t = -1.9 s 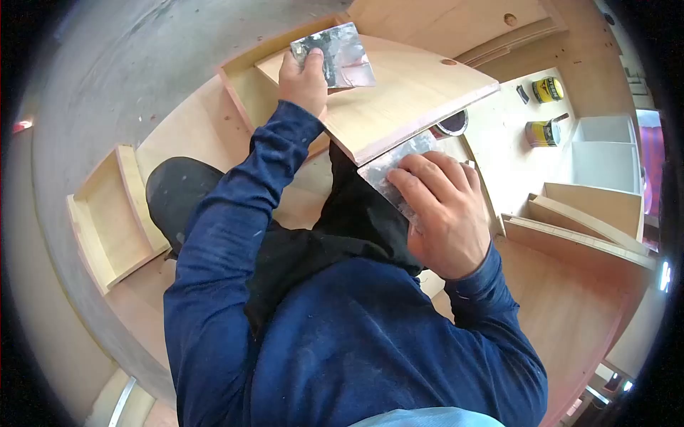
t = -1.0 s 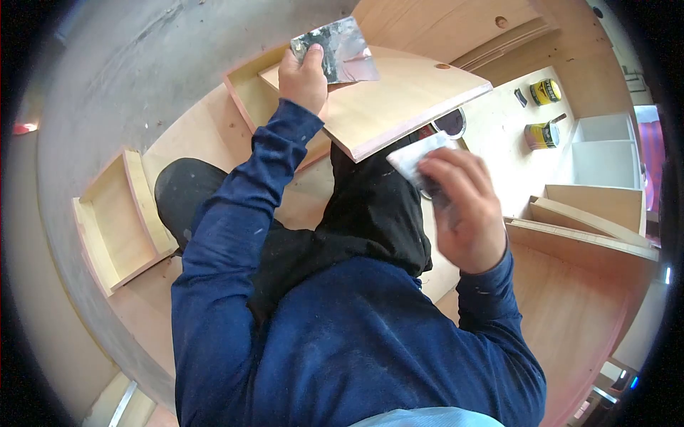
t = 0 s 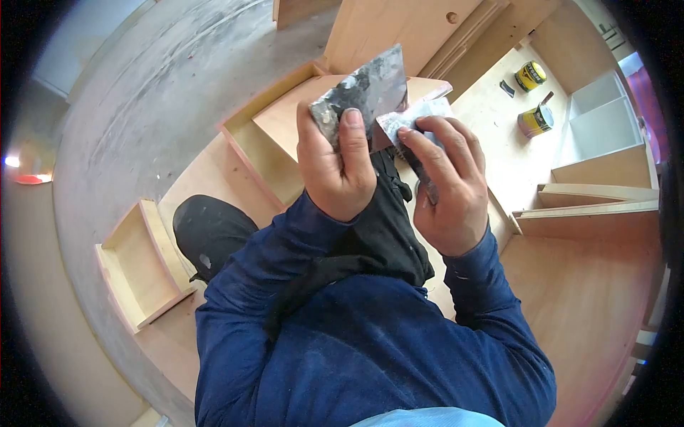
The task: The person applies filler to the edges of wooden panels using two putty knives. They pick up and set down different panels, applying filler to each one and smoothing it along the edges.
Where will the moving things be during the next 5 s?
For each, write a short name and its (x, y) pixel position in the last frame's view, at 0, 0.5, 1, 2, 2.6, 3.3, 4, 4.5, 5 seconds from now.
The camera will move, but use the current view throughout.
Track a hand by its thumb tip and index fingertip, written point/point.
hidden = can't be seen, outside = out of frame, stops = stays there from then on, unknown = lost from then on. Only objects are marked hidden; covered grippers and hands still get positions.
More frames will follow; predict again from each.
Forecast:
wide putty knife with dark stains and pink filler: (363, 94) (292, 91) (296, 96) stops
silver-grey putty knife: (415, 130) (365, 193) (355, 186) (356, 185) (370, 177) (377, 170) (391, 158) (398, 152) (403, 148)
wooden panel with round hole and pink edges: (299, 115) (354, 117) stops
left hand: (342, 111)/(332, 94) (272, 91)/(273, 83) (277, 95)/(278, 90) (281, 96)/(282, 89) (277, 96)/(279, 91) (277, 99)/(277, 92) stops
right hand: (437, 177)/(412, 135) (375, 227)/(348, 203) (365, 218)/(339, 196) (364, 220)/(339, 196) (380, 212)/(354, 188) (388, 205)/(364, 180) (403, 190)/(380, 166) (412, 188)/(389, 160) (417, 183)/(393, 156)

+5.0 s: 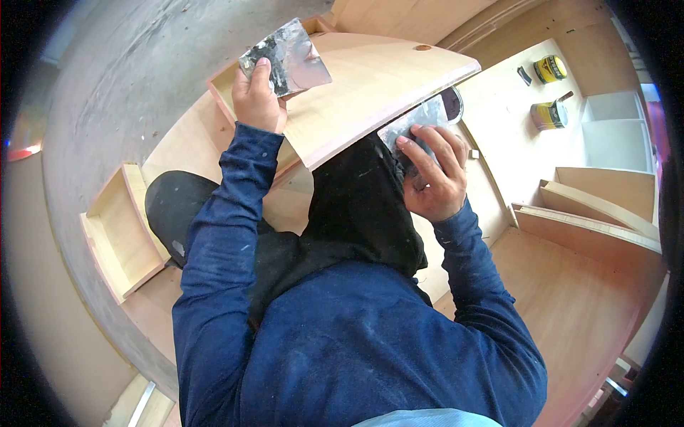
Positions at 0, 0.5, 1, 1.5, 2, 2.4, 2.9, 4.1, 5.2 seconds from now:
wide putty knife with dark stains and pink filler: (287, 60) (287, 60) (286, 62) (285, 63) (286, 63) (286, 64) (284, 64) (285, 65) (315, 58)
silver-grey putty knife: (414, 130) (424, 122) (438, 113) (449, 104) (457, 99) (469, 93) (476, 88) (486, 89) (384, 78)
wooden panel with round hole and pink edges: (360, 85) (361, 87) (360, 88) (361, 87) (364, 86) (366, 87) (365, 88) (366, 89) (263, 121)
left hand: (262, 60)/(264, 51) (265, 60)/(269, 51) (260, 60)/(264, 49) (260, 65)/(260, 49) (262, 63)/(265, 48) (261, 64)/(264, 50) (260, 63)/(263, 51) (260, 65)/(266, 52) (280, 55)/(289, 32)
right hand: (425, 172)/(402, 139) (437, 163)/(415, 129) (446, 153)/(428, 120) (455, 139)/(443, 110) (462, 133)/(451, 104) (474, 123)/(466, 95) (478, 118)/(471, 91) (487, 116)/(482, 89) (420, 123)/(384, 91)

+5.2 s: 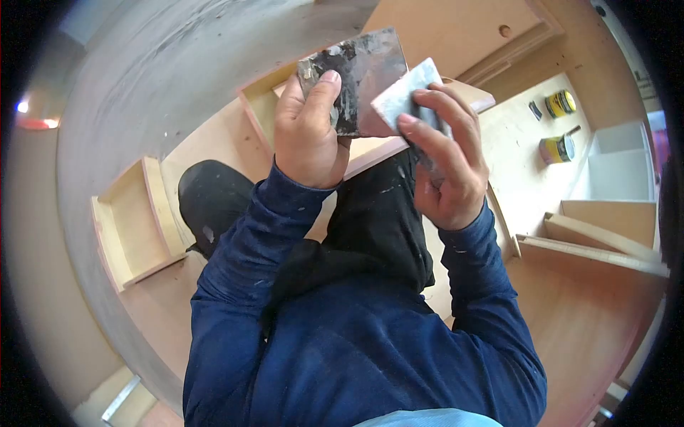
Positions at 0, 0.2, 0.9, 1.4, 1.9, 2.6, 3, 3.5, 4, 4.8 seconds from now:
wide putty knife with dark stains and pink filler: (356, 81) (291, 68) (241, 75) (248, 84) (252, 84) (314, 91) (266, 82) (297, 82) (292, 83) (260, 133)
silver-grey putty knife: (411, 105) (430, 107) (397, 127) (369, 163) (366, 146) (395, 110) (392, 115) (423, 80) (372, 121) (399, 174)
left hand: (329, 75)/(336, 55) (250, 73)/(257, 48) (202, 74)/(201, 58) (208, 69)/(216, 46) (213, 67)/(225, 46) (281, 84)/(296, 68) (212, 83)/(217, 57) (265, 81)/(269, 66) (269, 100)/(256, 87) (232, 145)/(260, 114)
right hand: (437, 145)/(412, 115) (453, 146)/(424, 107) (427, 170)/(387, 149) (392, 205)/(359, 193) (398, 170)/(361, 161) (409, 139)/(392, 106) (428, 140)/(392, 122) (463, 119)/(421, 80) (397, 183)/(352, 150) (360, 280)/(400, 217)

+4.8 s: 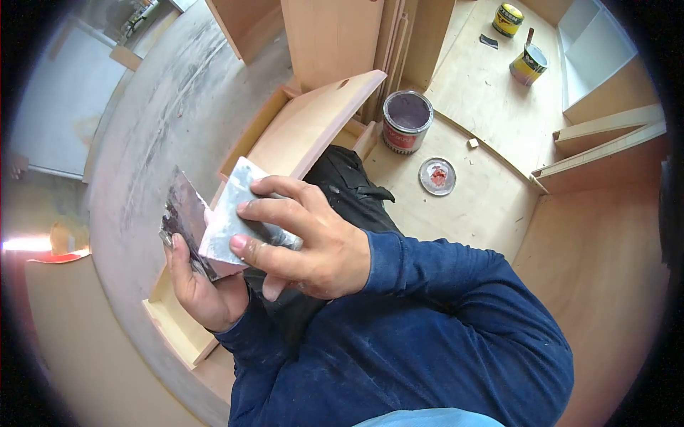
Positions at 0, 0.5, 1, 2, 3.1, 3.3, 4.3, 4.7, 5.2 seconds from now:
wide putty knife with dark stains and pink filler: (189, 221) (195, 165) (254, 153) hidden (141, 261) (111, 263) (140, 232) (145, 236) (146, 239)
silver-grey putty knife: (242, 213) (364, 217) (301, 250) (234, 248) (196, 210) (217, 205) (229, 113) (193, 176) (233, 118)
wooden panel with round hole and pink edges: (305, 130) (305, 130) (307, 130) (224, 114) (209, 128) stops
left hand: (174, 236)/(186, 209) (179, 177)/(179, 165) (239, 153)/(246, 141) (192, 170)/(207, 153) (137, 291)/(117, 282) (109, 285)/(98, 270) (130, 250)/(123, 235) (135, 254)/(130, 240) (138, 255)/(132, 241)
right hand: (264, 295)/(235, 245) (377, 201)/(353, 172) (308, 241)/(289, 176) (238, 241)/(215, 140) (236, 261)/(195, 243) (250, 246)/(209, 229) (236, 131)/(215, 95) (213, 188)/(178, 155) (243, 144)/(223, 114)

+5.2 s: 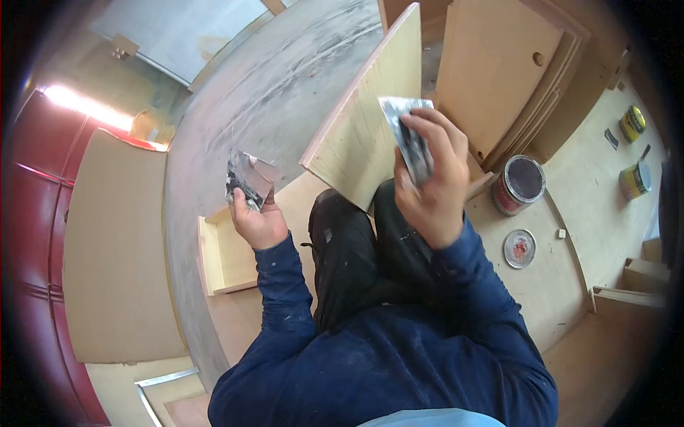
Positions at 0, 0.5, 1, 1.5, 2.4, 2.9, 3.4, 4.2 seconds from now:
wide putty knife with dark stains and pink filler: (250, 179) (252, 184) (260, 176) (259, 183) (254, 185) (255, 186) (251, 188) (254, 193)
silver-grey putty knife: (407, 130) (347, 148) (378, 117) (421, 94) (393, 69) (433, 60) (410, 61) (423, 35)
left hand: (237, 189)/(234, 174) (239, 192)/(236, 177) (247, 184)/(245, 167) (246, 191)/(246, 175) (244, 191)/(243, 176) (242, 194)/(243, 179) (240, 195)/(240, 181) (242, 201)/(242, 187)
right hand: (404, 157)/(403, 124) (360, 171)/(361, 139) (384, 135)/(375, 103) (421, 118)/(423, 88) (398, 90)/(392, 62) (426, 77)/(430, 55) (408, 78)/(413, 50) (421, 49)/(425, 30)

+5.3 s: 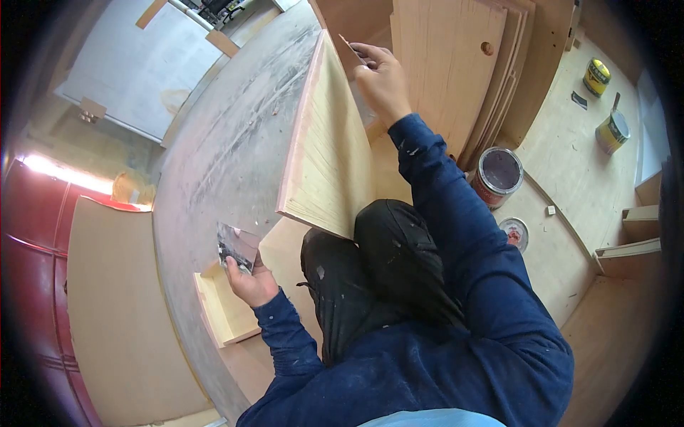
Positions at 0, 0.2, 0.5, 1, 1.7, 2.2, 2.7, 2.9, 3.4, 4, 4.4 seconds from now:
wide putty knife with dark stains and pink filler: (237, 247) (237, 247) (229, 245) (233, 245) (210, 238) (234, 192) (233, 196) (229, 195) (238, 191) (240, 188) (234, 188)
silver-grey putty knife: (354, 50) (346, 50) (317, 59) (321, 52) (314, 56) (299, 62) (272, 67) (266, 79) (269, 62) (262, 117) (287, 83)
wooden panel with round hole and pink edges: (328, 147) (328, 147) (328, 147) (328, 147) (328, 147) (281, 145) (282, 154) (277, 153) (278, 152) (276, 162) (269, 160)
left hand: (229, 256)/(226, 243) (228, 256)/(225, 243) (220, 253)/(219, 240) (222, 256)/(224, 239) (200, 248)/(194, 232) (221, 208)/(222, 195) (231, 215)/(236, 201) (228, 211)/(233, 192) (235, 206)/(241, 184) (240, 200)/(244, 177) (234, 202)/(237, 187)
right hand: (360, 68)/(353, 47) (350, 64)/(344, 43) (325, 66)/(313, 45) (331, 65)/(320, 49) (316, 65)/(314, 49) (301, 72)/(297, 52) (277, 78)/(273, 59) (275, 86)/(263, 69) (277, 70)/(265, 59) (283, 131)/(255, 114) (299, 86)/(281, 74)

